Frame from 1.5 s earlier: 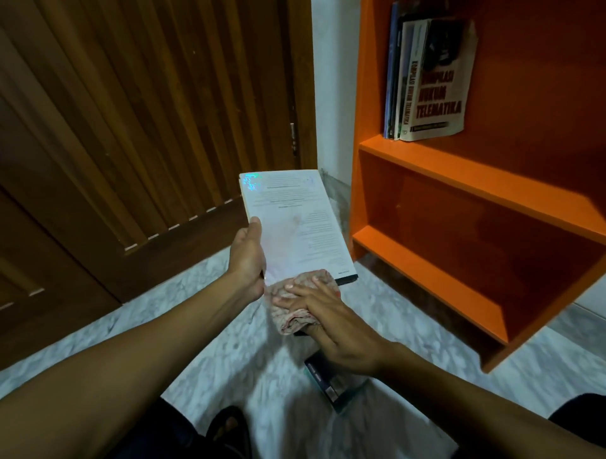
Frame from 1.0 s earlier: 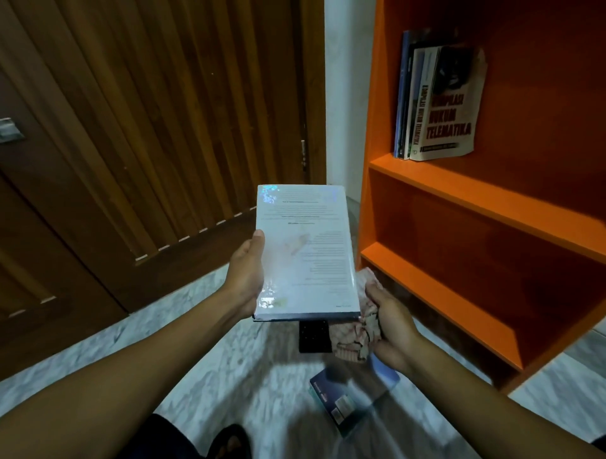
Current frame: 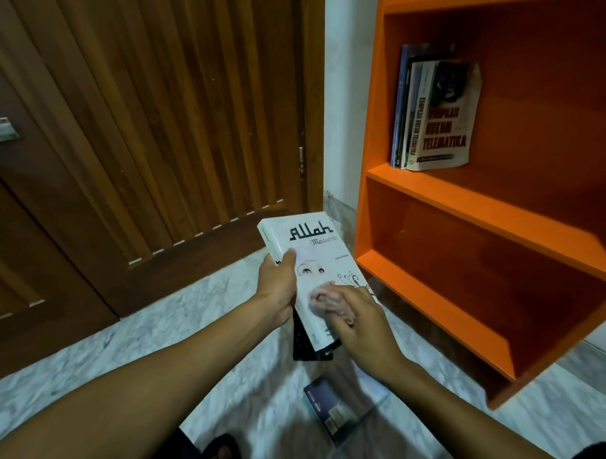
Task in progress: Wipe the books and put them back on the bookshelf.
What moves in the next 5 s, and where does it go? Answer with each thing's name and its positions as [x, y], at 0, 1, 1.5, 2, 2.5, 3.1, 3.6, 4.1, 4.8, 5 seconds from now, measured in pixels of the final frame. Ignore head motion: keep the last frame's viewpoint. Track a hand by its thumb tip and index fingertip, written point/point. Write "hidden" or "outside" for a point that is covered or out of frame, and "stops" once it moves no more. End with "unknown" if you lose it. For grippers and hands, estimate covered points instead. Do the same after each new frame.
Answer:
white paperback book titled Allah: [314, 273] [307, 263] [304, 315] [339, 302] [284, 275] [314, 259] [381, 160] [441, 118] [447, 114] [452, 115]
pink and white checked cloth: [329, 303] [328, 310] [360, 273] [323, 300] [304, 347] [369, 307] [437, 196] [476, 170] [485, 184] [482, 190]
left hand: [292, 252]/[298, 247] [264, 226]/[281, 231] [279, 254]/[294, 263] [299, 261]/[328, 275] [235, 241]/[260, 247] [270, 208]/[291, 210] [362, 175]/[357, 143] [427, 128]/[423, 116] [440, 130]/[419, 124] [436, 133]/[416, 121]
right hand: [327, 310]/[318, 291] [340, 338]/[313, 321] [371, 258]/[362, 245] [326, 317]/[308, 294] [313, 341]/[300, 343] [351, 266]/[348, 259] [427, 153]/[430, 144] [487, 124]/[490, 133] [495, 140]/[497, 148] [490, 147]/[490, 157]

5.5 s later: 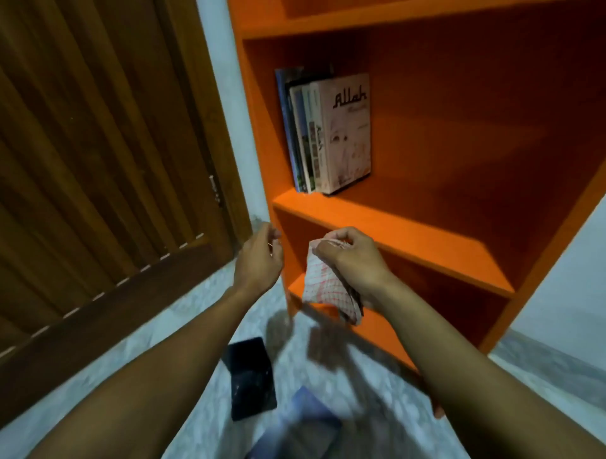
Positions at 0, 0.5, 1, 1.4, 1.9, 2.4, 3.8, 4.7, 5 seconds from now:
pink and white checked cloth: [328, 282] [303, 354] [306, 358] [317, 359] [355, 419] [340, 455] [358, 399] [240, 356] [222, 415]
blue paperback book titled Sang Pemimpi: [298, 431] [298, 431] [298, 445] [296, 442] [265, 382] [287, 395] [249, 346] [227, 335] [201, 342]
left hand: [278, 237]/[279, 237] [279, 442]/[264, 417] [273, 454]/[262, 431] [276, 429]/[279, 419] [236, 378]/[230, 382] [257, 399]/[254, 403] [221, 317]/[241, 316] [203, 319]/[226, 314] [174, 312]/[196, 315]
right hand: [312, 243]/[320, 243] [281, 322]/[286, 317] [283, 326]/[292, 319] [295, 326]/[302, 320] [311, 386]/[328, 386] [301, 406]/[310, 410] [324, 369]/[328, 373] [246, 377]/[232, 341] [236, 401]/[231, 395]

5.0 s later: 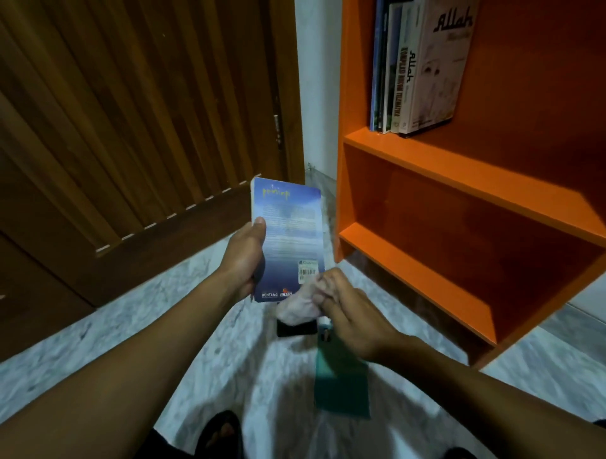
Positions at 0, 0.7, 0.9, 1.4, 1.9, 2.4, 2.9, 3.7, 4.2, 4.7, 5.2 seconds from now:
pink and white checked cloth: [303, 301] [337, 246] [307, 287] [325, 319] [341, 320] [330, 282] [380, 201] [317, 323] [364, 208] [301, 284] [330, 332]
blue paperback book titled Sang Pemimpi: [288, 240] [323, 281] [311, 245] [282, 236] [313, 258] [304, 266] [335, 290] [275, 243] [321, 287] [296, 253] [273, 244]
left hand: [261, 215]/[278, 223] [313, 244]/[326, 251] [281, 229]/[300, 231] [246, 217]/[265, 220] [287, 234]/[275, 227] [287, 238]/[288, 231] [308, 236]/[325, 238] [223, 203]/[230, 210] [300, 234]/[315, 244] [266, 223]/[284, 233] [228, 199]/[244, 204]
right hand: [315, 293]/[311, 287] [339, 268]/[323, 234] [323, 314]/[290, 287] [331, 304]/[317, 307] [330, 272]/[328, 258] [319, 288]/[316, 278] [373, 204]/[370, 185] [323, 307]/[314, 308] [355, 211]/[341, 198] [295, 308]/[280, 273] [315, 290]/[317, 302]

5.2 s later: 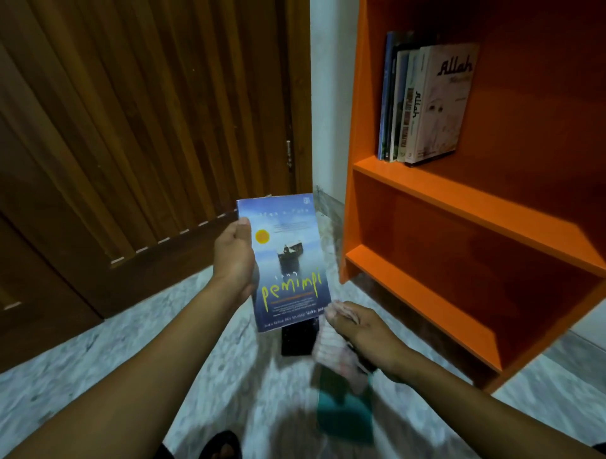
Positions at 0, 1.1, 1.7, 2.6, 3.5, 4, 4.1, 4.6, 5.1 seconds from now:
pink and white checked cloth: [339, 348] [418, 196] [468, 164] [432, 222] [378, 318] [389, 313] [396, 314] [398, 324] [405, 321]
blue paperback book titled Sang Pemimpi: [284, 261] [374, 143] [447, 113] [443, 126] stops
teal paperback book titled Arbitrase Online: [345, 407] [345, 407] [345, 407] [345, 407] [345, 407] [365, 345] [366, 332] [413, 230] [398, 229]
left hand: [248, 217]/[263, 223] [344, 175]/[347, 160] [426, 142]/[427, 136] [383, 174]/[380, 168] [332, 382]/[314, 375] [345, 374]/[336, 375] [345, 361]/[339, 358] [325, 264]/[330, 258] [323, 251]/[329, 236]
right hand: [326, 306]/[327, 318] [415, 143]/[422, 127] [484, 109]/[494, 102] [430, 177]/[436, 176] [362, 287]/[362, 285] [371, 283]/[373, 278] [382, 280]/[379, 273] [371, 267]/[361, 277] [373, 259]/[358, 255]

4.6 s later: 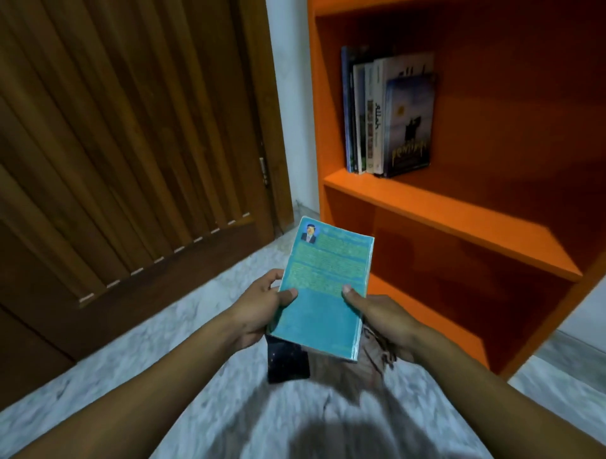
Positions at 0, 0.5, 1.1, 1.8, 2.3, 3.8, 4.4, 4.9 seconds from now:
pink and white checked cloth: [375, 348] [377, 348] [369, 295] [317, 298] [330, 346] [325, 339] [346, 290] [309, 321]
teal paperback book titled Arbitrase Online: [324, 288] [309, 287] [285, 288] [293, 299] [244, 289] [249, 266] [291, 282] [269, 287]
left hand: [295, 289]/[299, 283] [287, 279]/[294, 261] [266, 265]/[277, 256] [275, 274]/[287, 267] [233, 256]/[242, 271] [222, 248]/[237, 241] [284, 258]/[250, 232] [261, 271]/[247, 238]
right hand: [342, 289]/[334, 299] [338, 284]/[325, 280] [376, 273]/[356, 285] [318, 317]/[302, 294] [320, 324]/[324, 332] [330, 323]/[326, 329] [324, 289]/[322, 282] [302, 322]/[287, 302]

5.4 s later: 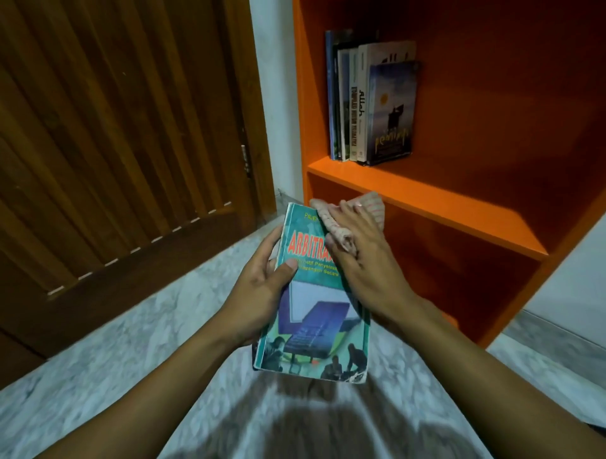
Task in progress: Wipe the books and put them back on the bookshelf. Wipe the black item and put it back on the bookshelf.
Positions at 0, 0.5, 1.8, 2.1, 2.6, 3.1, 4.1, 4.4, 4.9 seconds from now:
pink and white checked cloth: [348, 218] [291, 284] [271, 281] [266, 317] [331, 271] [403, 170] [432, 185] [424, 185] [337, 236]
teal paperback book titled Arbitrase Online: [316, 295] [252, 261] [255, 250] [217, 240] [288, 208] [370, 107] [404, 108] stops
left hand: [293, 261]/[289, 225] [229, 239]/[225, 219] [232, 233]/[243, 229] [185, 217]/[196, 210] [245, 177]/[260, 168] [332, 143]/[334, 137] [380, 148]/[372, 140] [376, 142]/[366, 136] [265, 229]/[266, 221]
right hand: [328, 234]/[329, 204] [292, 309]/[279, 275] [264, 307]/[250, 274] [271, 308]/[269, 321] [322, 234]/[312, 219] [407, 128]/[420, 116] [444, 152]/[442, 155] [432, 150]/[431, 155] [339, 232]/[336, 233]

